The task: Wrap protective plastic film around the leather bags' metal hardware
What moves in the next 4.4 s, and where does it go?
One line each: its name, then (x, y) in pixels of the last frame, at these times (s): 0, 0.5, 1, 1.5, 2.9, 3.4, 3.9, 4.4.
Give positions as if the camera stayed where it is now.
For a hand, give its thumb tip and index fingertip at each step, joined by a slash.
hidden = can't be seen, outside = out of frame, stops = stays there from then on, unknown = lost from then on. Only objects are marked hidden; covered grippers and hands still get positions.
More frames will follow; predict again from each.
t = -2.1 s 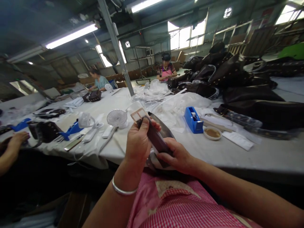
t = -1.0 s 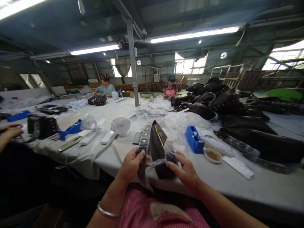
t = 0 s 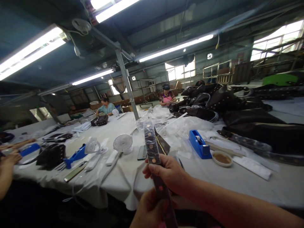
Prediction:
dark leather bag with studded strap: (162, 155) (157, 157) (157, 154) (158, 154) (153, 153) (154, 156) (156, 158) (157, 157)
left hand: (164, 196)/(169, 195) (140, 159)/(141, 159) (150, 170)/(153, 167) (159, 181)/(159, 176) (155, 176)/(155, 175) (155, 188)/(159, 181) (157, 179)/(160, 176) (146, 165)/(151, 168)
right hand: (148, 165)/(148, 165) (159, 171)/(152, 193) (157, 180)/(150, 178) (157, 181)/(156, 175) (155, 185)/(159, 185) (152, 185)/(156, 187) (153, 174)/(156, 177) (154, 173)/(158, 177)

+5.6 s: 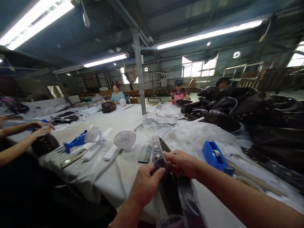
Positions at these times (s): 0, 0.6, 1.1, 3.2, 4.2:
dark leather bag with studded strap: (173, 189) (173, 178) (177, 183) outside outside
left hand: (166, 169)/(166, 175) (156, 147)/(156, 156) (163, 160)/(162, 162) unknown
right hand: (162, 155)/(169, 166) (161, 162)/(168, 163) (159, 150)/(165, 153) outside outside

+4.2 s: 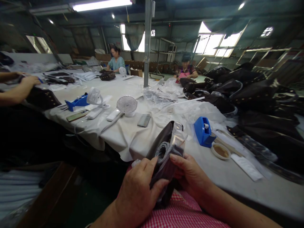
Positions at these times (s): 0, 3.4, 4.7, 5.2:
right hand: (169, 157)/(168, 159) (231, 141)/(233, 140) (232, 137)/(234, 136) (232, 138)/(234, 138)

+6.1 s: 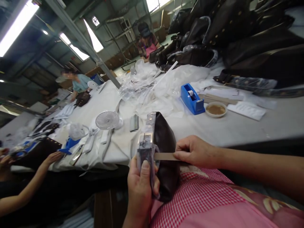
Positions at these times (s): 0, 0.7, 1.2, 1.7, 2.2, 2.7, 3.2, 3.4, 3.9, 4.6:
dark leather bag with studded strap: (159, 155) (147, 160) (143, 165) (134, 170) (137, 169) (137, 172) (137, 172) (136, 172) (138, 172) (141, 170)
paper wrapping strip: (166, 156) (155, 167) (143, 178) (147, 181) (144, 178) (146, 181) (146, 182) (147, 182) (155, 187) (159, 187)
left hand: (147, 160)/(148, 161) (144, 167)/(149, 170) (141, 170)/(148, 173) (144, 186)/(150, 174) (149, 181)/(160, 180) (147, 182)/(160, 180) (153, 182)/(163, 190) (154, 183)/(163, 191) (151, 185)/(163, 194) (155, 185)/(167, 186)
right hand: (175, 156)/(181, 162) (150, 165)/(156, 168) (154, 175)/(146, 181) (144, 173)/(140, 181) (135, 180)/(145, 181) (141, 178)/(141, 179) (139, 185)/(137, 176) (139, 185)/(145, 180) (141, 182)/(148, 181) (151, 178)/(154, 178)

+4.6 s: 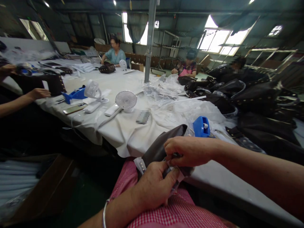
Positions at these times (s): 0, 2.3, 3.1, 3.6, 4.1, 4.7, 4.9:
dark leather bag with studded strap: (164, 153) hidden (174, 148) (169, 145) (169, 147) (172, 147) (173, 147)
paper wrapping strip: (178, 174) hidden (179, 153) (177, 154) (181, 157) stops

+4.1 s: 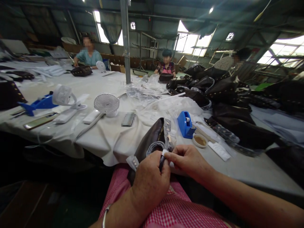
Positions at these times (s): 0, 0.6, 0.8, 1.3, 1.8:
dark leather bag with studded strap: (153, 146) (156, 146) (157, 145) (160, 149) (163, 147)
left hand: (165, 160)/(167, 164) (165, 161)/(168, 163) (164, 159)/(167, 161) (162, 153)/(160, 157) (167, 157)/(167, 158)
right hand: (163, 154)/(174, 163) (164, 156)/(173, 165) (165, 156)/(173, 164) (168, 156)/(165, 156) (166, 154)/(166, 165)

